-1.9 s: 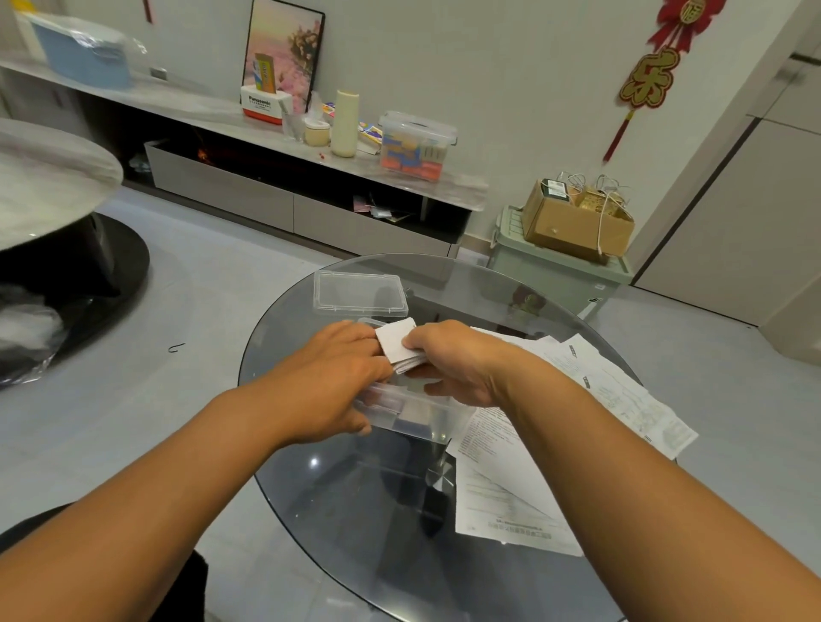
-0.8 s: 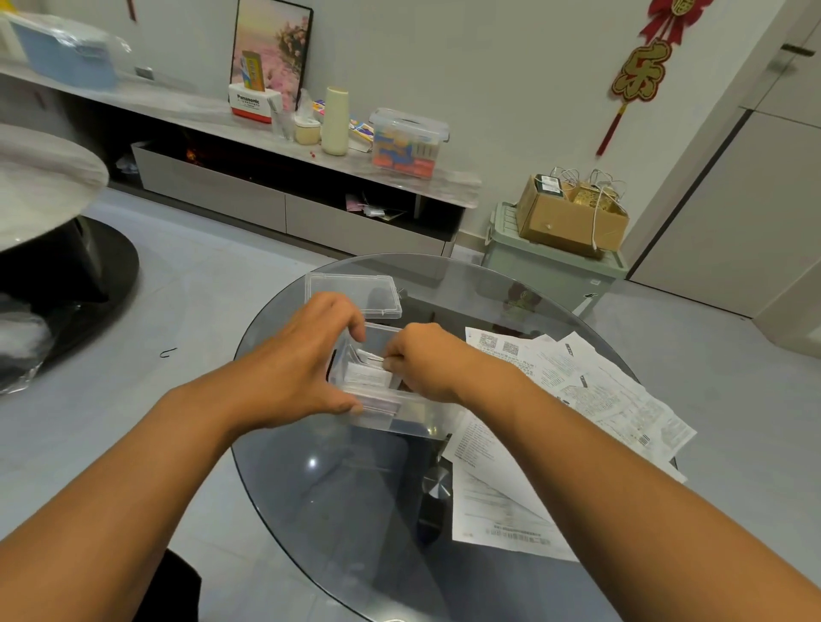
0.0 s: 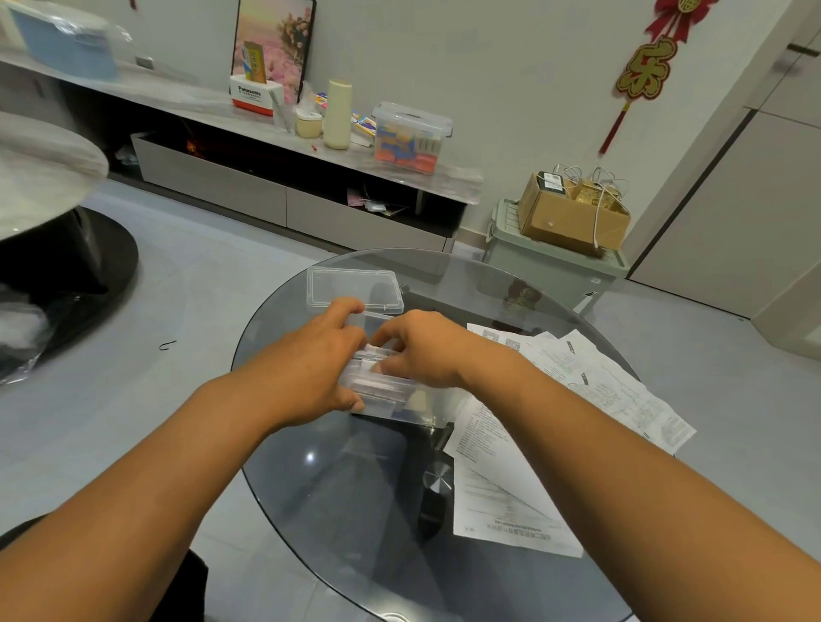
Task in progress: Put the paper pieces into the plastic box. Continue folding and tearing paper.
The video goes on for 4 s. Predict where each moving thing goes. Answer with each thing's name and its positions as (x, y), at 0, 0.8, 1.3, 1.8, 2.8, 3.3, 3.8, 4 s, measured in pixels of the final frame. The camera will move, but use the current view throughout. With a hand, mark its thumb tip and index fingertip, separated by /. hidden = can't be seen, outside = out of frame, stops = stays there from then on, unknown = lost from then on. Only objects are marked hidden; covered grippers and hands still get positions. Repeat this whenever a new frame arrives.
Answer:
clear plastic box: (398, 382) (398, 377) (386, 356) (379, 320) stops
stack of folded paper pieces: (369, 362) (378, 358) (366, 343) (365, 320) stops
small printed leaflet with bold heading: (498, 444) (498, 444) (498, 444) (518, 428) (540, 475) (520, 453) stops
left hand: (372, 401)/(370, 337) (377, 404)/(382, 343) (365, 387)/(362, 328) (349, 359)/(355, 287) (494, 488)/(476, 464) (485, 483)/(497, 398) (498, 510)/(476, 452) (494, 469)/(462, 454)
right hand: (376, 364)/(372, 347) (405, 362)/(407, 369) (420, 318)/(407, 318) (478, 494)/(476, 413) (543, 504)/(528, 441) (505, 472)/(525, 397) (512, 461)/(506, 440) (514, 440)/(526, 463)

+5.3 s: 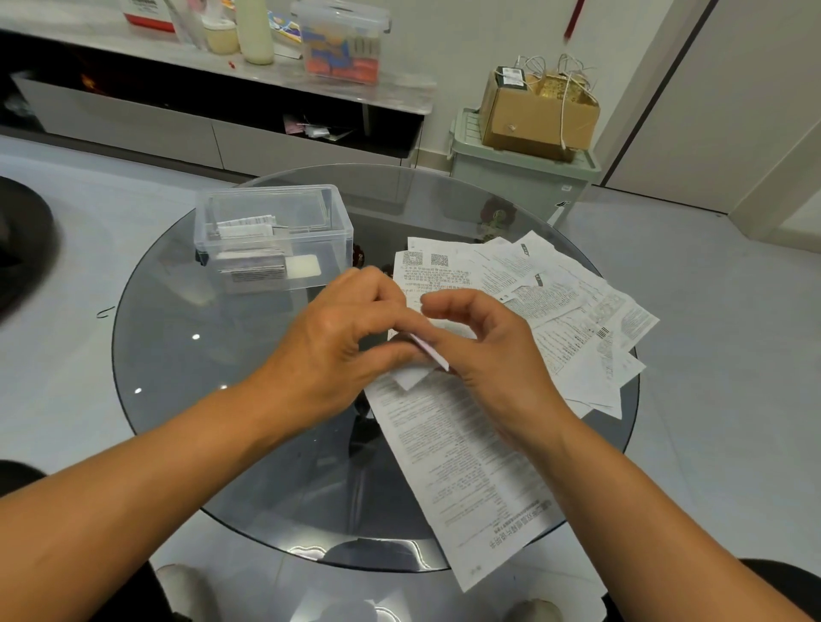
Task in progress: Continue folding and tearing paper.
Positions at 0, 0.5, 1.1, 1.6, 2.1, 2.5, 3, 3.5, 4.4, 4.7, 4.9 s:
small printed leaflet with bold heading: (418, 353) (411, 339) (370, 329) (310, 320) (257, 316) stops
long printed leaflet: (464, 472) (464, 472) (464, 472) (467, 457) (467, 453) (464, 435) (458, 436) (443, 377) (411, 387) (408, 404) (409, 379)
left hand: (428, 348)/(439, 327) (409, 301)/(399, 342) (366, 308)/(347, 342) (334, 354)/(330, 356) (395, 416)/(425, 344) (396, 550)/(448, 383) (402, 515)/(437, 405) (425, 465)/(460, 367) (412, 427)/(411, 339) (394, 410)/(410, 380) (389, 371)/(374, 371)
right hand: (414, 321)/(423, 303) (425, 311)/(419, 339) (441, 297)/(426, 341) (450, 351)/(468, 346) (460, 399)/(489, 339) (479, 342)/(485, 321) (498, 432)/(458, 361) (479, 374)/(481, 393) (455, 341)/(439, 353) (439, 387)/(415, 383) (449, 400)/(428, 368)

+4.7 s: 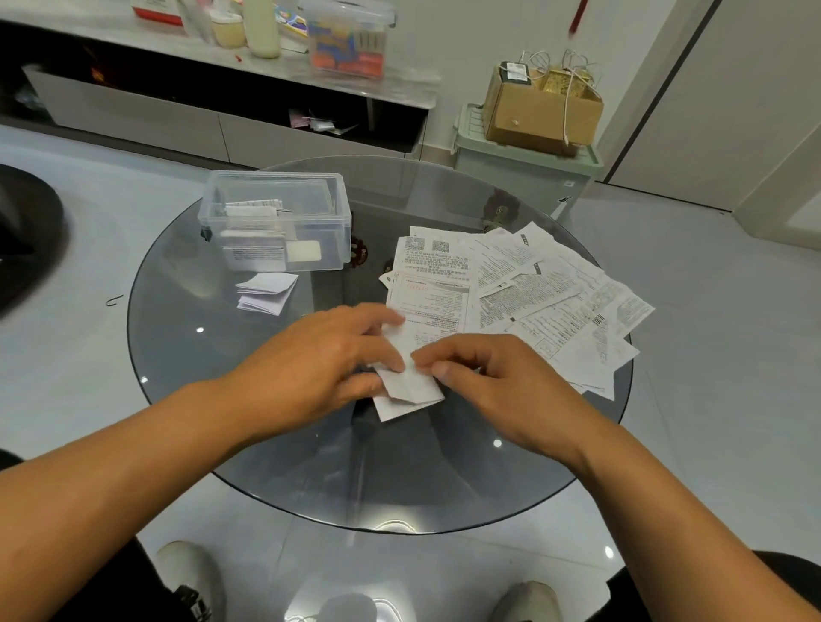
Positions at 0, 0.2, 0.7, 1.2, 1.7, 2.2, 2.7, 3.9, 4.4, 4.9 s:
long printed leaflet: (408, 378) (409, 356) (393, 372) (397, 373) (313, 297) (310, 291) stops
small printed paper slip: (432, 308) (432, 308) (432, 308) (432, 308) (428, 325) (430, 318) (422, 325) (429, 353) (425, 356) (435, 352)
left hand: (395, 387)/(410, 359) (390, 349)/(376, 352) (385, 391)/(361, 374) (382, 393)/(388, 350) (296, 302)/(303, 274) (394, 355)/(397, 309) (419, 388)/(430, 310) (402, 325)/(421, 311) (411, 381)/(419, 336) (413, 345)/(409, 345)
right hand: (438, 366)/(415, 361) (448, 379)/(427, 348) (403, 372)/(441, 394) (407, 397)/(415, 351) (420, 360)/(428, 343) (401, 368)/(423, 330) (407, 370)/(419, 345) (440, 362)/(436, 315) (434, 359)/(446, 340) (445, 351)/(460, 367)

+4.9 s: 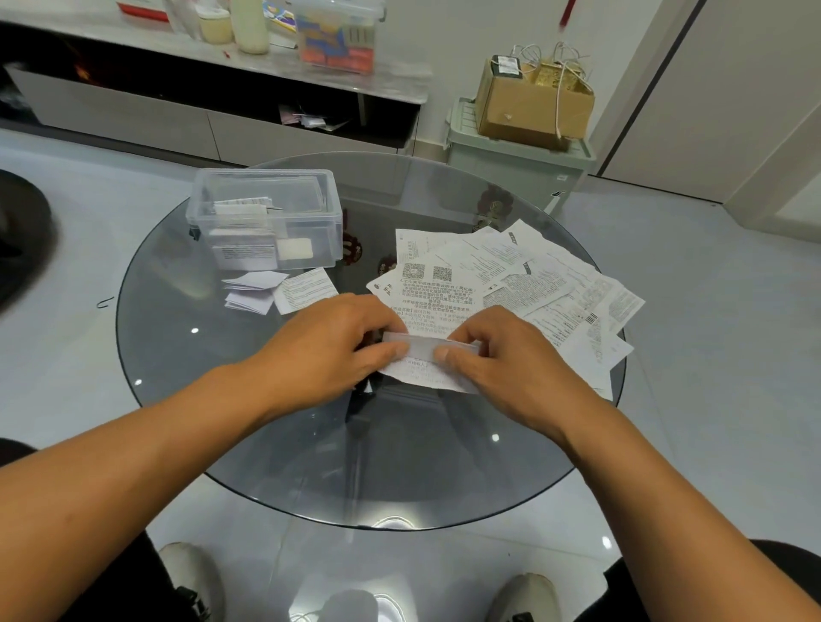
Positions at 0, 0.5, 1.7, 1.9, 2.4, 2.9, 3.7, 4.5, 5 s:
small printed paper slip: (427, 349) (424, 345) (400, 317) (332, 284) stops
printed slip with QR codes: (434, 310) (434, 310) (434, 310) (434, 310) (423, 322) (432, 330) (420, 311) (436, 332) (405, 348)
left hand: (406, 342)/(403, 342) (407, 348)/(416, 310) (392, 309)/(401, 311) (328, 273)/(327, 276) (345, 323)/(386, 292) (407, 372)/(416, 329) (410, 416)/(421, 325) (405, 359)/(419, 316) (400, 369)/(420, 316)
right hand: (438, 347)/(454, 363) (423, 366)/(457, 349) (429, 303)/(420, 309) (429, 318)/(431, 326) (429, 356)/(431, 346) (476, 311)/(449, 293) (450, 334)/(451, 332) (451, 338)/(481, 263) (441, 339)/(415, 334)

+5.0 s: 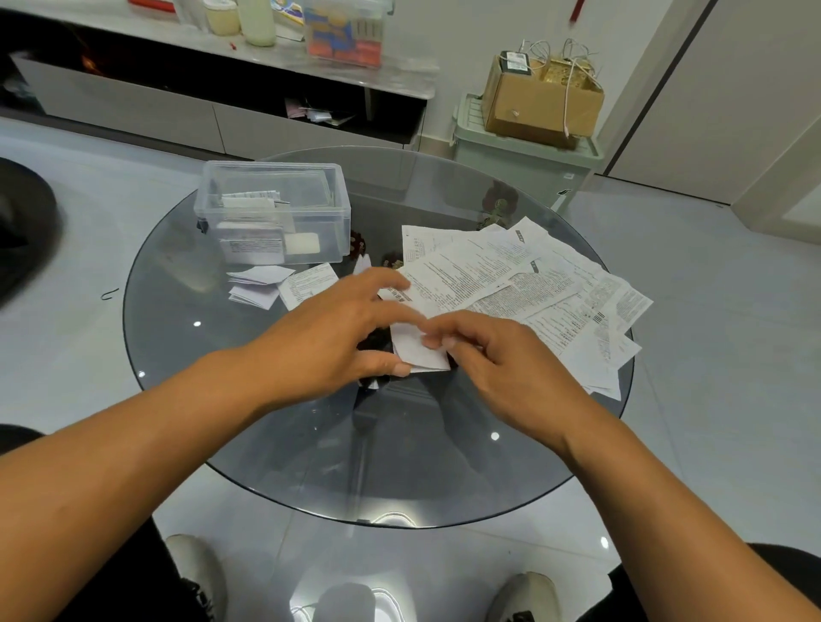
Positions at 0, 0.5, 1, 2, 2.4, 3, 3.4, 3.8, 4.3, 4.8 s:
printed slip with QR codes: (418, 346) (429, 345) (429, 342) (333, 276) (328, 275) (319, 273) stops
white printed leaflet: (458, 272) (458, 272) (458, 272) (460, 273) (466, 268) (466, 268) (423, 347) (438, 344) (439, 328) (441, 339)
left hand: (407, 366)/(428, 314) (416, 323)/(412, 333) (412, 347)/(420, 321) (330, 298)/(330, 254) (403, 349)/(406, 304) (410, 332)/(415, 282) (412, 371)/(419, 309) (417, 339)/(411, 340) (424, 368)/(434, 315) (423, 335)/(422, 331)
right hand: (449, 337)/(423, 332) (431, 346)/(440, 352) (432, 350)/(444, 326) (401, 332)/(427, 309) (455, 305)/(460, 320) (449, 307)/(463, 324) (446, 358)/(449, 363) (447, 350)/(449, 314) (460, 325)/(466, 276) (412, 365)/(422, 311)

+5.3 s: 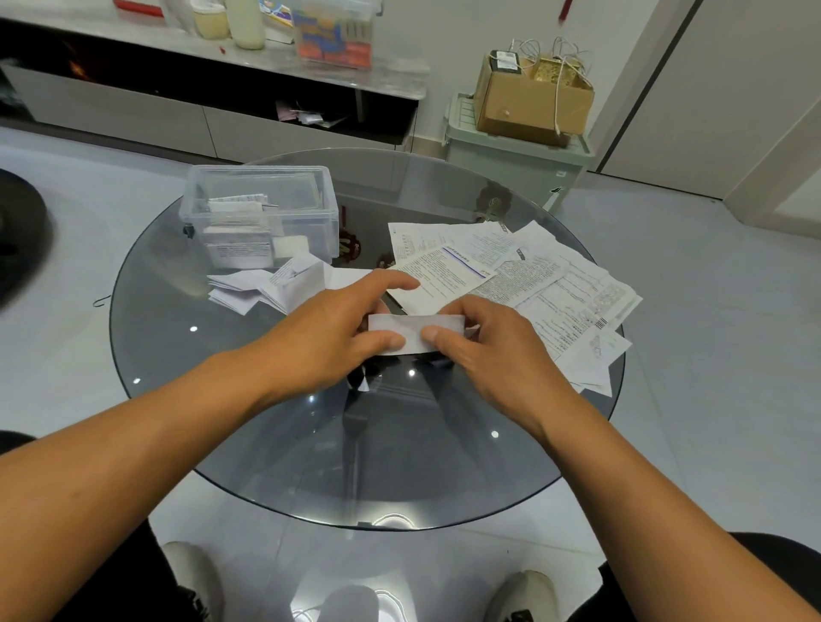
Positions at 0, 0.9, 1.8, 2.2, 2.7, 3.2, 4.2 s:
white printed leaflet: (416, 333) (407, 328) (359, 312) (337, 307) hidden hidden (293, 278)
printed leaflet with blue stripe: (439, 277) (439, 277) (439, 277) (423, 270) (397, 277) (411, 283) (406, 332)
left hand: (404, 336)/(418, 280) (405, 341)/(404, 299) (360, 296)/(355, 291) (309, 342)/(328, 339) (350, 320)/(340, 296) (345, 308)/(353, 310) (389, 334)/(385, 308)
right hand: (430, 327)/(440, 333) (425, 315)/(429, 265) (428, 306)/(414, 311) (397, 310)/(422, 304) (386, 321)/(407, 288) (426, 332)/(399, 287) (418, 332)/(422, 288)

